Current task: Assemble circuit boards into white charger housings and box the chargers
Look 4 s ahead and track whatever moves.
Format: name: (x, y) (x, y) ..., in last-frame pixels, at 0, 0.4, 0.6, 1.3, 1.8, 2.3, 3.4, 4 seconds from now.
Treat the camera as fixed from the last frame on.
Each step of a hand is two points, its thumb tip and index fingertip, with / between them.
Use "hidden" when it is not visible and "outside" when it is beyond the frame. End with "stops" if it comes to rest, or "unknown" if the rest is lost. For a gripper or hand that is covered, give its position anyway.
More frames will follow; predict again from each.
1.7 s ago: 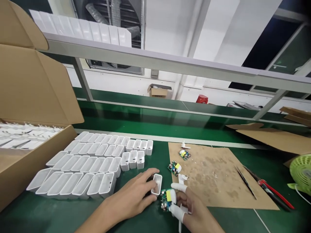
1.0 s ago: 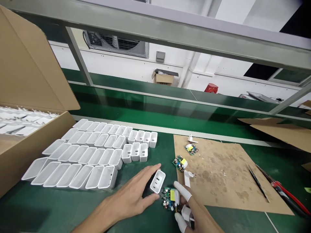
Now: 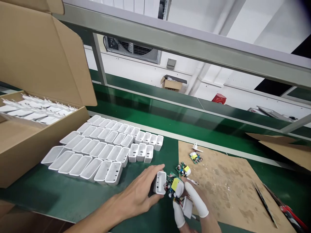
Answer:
green circuit board with white plug cap: (174, 186) (166, 188) (166, 186) (164, 184) (163, 186) (163, 183) (162, 184) hidden
left hand: (157, 193)/(164, 166) (153, 191)/(162, 167) (152, 191)/(161, 168) (153, 191)/(162, 167) (155, 197)/(164, 166) (154, 186)/(157, 161) (155, 184)/(157, 159) (165, 207)/(163, 173)
right hand: (178, 206)/(183, 178) (175, 203)/(174, 177) (177, 202)/(173, 176) (175, 201)/(173, 172) (172, 198)/(170, 172) (168, 194)/(158, 182) (167, 197)/(161, 180) (174, 186)/(160, 183)

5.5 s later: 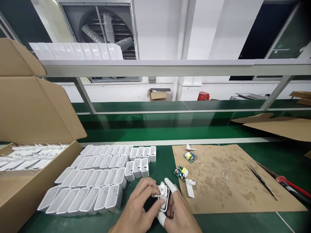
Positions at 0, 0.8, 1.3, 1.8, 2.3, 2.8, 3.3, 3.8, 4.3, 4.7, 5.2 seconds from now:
white charger housing: (164, 199) (166, 201) (162, 193) (169, 153) stops
white charger housing: (153, 153) (153, 153) (153, 153) (153, 154) (153, 156) (167, 186) (167, 192) stops
green circuit board with white plug cap: (181, 172) (181, 172) (181, 172) (181, 173) (186, 174) (187, 185) (179, 180) (177, 186) (173, 188) stops
left hand: (159, 196)/(161, 196) (163, 210)/(164, 207) (163, 197)/(164, 194) (174, 154)/(170, 151) (157, 157)/(156, 157) (171, 206)/(168, 173) (169, 204)/(162, 171) (167, 201)/(170, 179) (164, 198)/(169, 174) stops
right hand: (159, 209)/(165, 180) (164, 216)/(162, 185) (174, 209)/(170, 177) (191, 183)/(184, 172) (192, 183)/(190, 165) (195, 193)/(195, 172) (186, 190)/(188, 171) (188, 196)/(185, 174) (189, 201)/(177, 177) (188, 202)/(173, 175) (186, 202)/(172, 175)

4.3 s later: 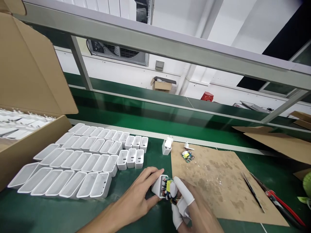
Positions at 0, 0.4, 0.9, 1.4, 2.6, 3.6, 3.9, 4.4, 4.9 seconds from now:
white charger housing: (160, 186) (160, 187) (161, 187) (160, 192) (162, 183) (163, 189) (166, 188) (167, 191) (165, 189)
green circuit board with white plug cap: (169, 188) (167, 187) (167, 187) (163, 191) (161, 181) hidden hidden hidden hidden
left hand: (155, 195)/(166, 171) (155, 195)/(167, 172) (155, 195)/(167, 173) (158, 203)/(170, 178) (154, 183)/(156, 165) (165, 207)/(156, 169) (160, 187)/(161, 194) (170, 203)/(166, 194) (171, 198)/(171, 193)
right hand: (184, 205)/(176, 178) (182, 204)/(172, 175) (180, 204)/(171, 175) (168, 202)/(166, 176) (167, 195)/(159, 184) (171, 185)/(163, 183) (162, 195)/(170, 176) (161, 203)/(166, 167) (163, 202)/(168, 169)

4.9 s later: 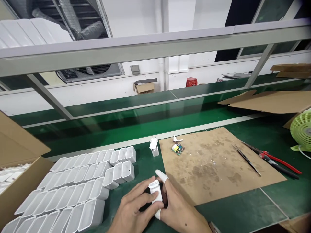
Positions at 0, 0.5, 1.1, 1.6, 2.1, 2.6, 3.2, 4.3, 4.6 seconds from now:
white charger housing: (156, 194) (144, 153) (149, 152) stops
white charger housing: (128, 170) (128, 170) (128, 170) (131, 169) (133, 167) (145, 182) (144, 182) (149, 194) (148, 193)
green circuit board with white plug cap: (177, 149) (177, 149) (177, 149) (177, 168) (167, 195) (158, 198) (156, 210) (156, 193) (154, 192)
left hand: (160, 202)/(159, 197) (145, 159)/(145, 156) (132, 170)/(129, 164) (131, 177)/(133, 175) (127, 182)/(137, 173) (143, 197)/(143, 171) (142, 193)/(138, 167) (141, 208)/(146, 179) (141, 208)/(146, 178)
right hand: (157, 208)/(158, 171) (159, 203)/(158, 175) (178, 163)/(176, 149) (177, 174)/(179, 158) (183, 198)/(158, 180) (165, 204)/(152, 186) (168, 214)/(151, 196) (168, 206)/(151, 185) (166, 203)/(149, 179)

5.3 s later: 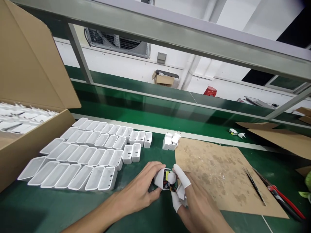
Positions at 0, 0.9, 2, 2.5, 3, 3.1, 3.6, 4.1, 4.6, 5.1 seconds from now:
white charger housing: (162, 179) (161, 176) (166, 174) (166, 179) (168, 181) (168, 182) (170, 178) (172, 181) (171, 178) (166, 179)
green circuit board with white plug cap: (169, 179) (163, 174) hidden hidden hidden hidden hidden hidden hidden hidden
left hand: (155, 188)/(168, 169) (162, 181)/(164, 161) (164, 189)/(161, 158) (165, 191)/(166, 165) (167, 194)/(168, 168) (167, 194)/(168, 168) (161, 173)/(164, 166) (173, 189)/(175, 184) (173, 189)/(170, 186) (161, 189)/(164, 179)
right hand: (180, 191)/(177, 164) (169, 188)/(163, 176) (174, 172)/(166, 170) (172, 175)/(162, 177) unknown

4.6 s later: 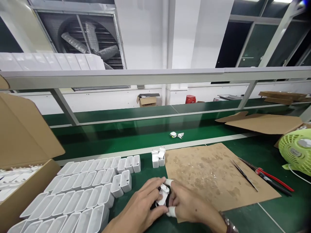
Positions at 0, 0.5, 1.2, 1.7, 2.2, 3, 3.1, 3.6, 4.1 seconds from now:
white charger housing: (164, 197) (161, 200) (148, 160) stops
green circuit board with white plug cap: (173, 135) (173, 135) (173, 135) (173, 135) (173, 135) (173, 135) (173, 135) (173, 135) (136, 136)
left hand: (165, 208)/(160, 205) (157, 214)/(157, 201) (152, 166)/(148, 158) (153, 164)/(148, 160) (152, 164)/(150, 158) (155, 162)/(150, 158) (155, 162)/(150, 159) (157, 161)/(153, 158) (145, 133)/(143, 134)
right hand: (168, 206)/(164, 180) (161, 160)/(156, 155) (163, 161)/(158, 155) (161, 158)/(160, 149) (161, 158)/(158, 150) (162, 159)/(160, 151) (161, 161)/(160, 152) (162, 162)/(160, 152) (172, 146)/(167, 148)

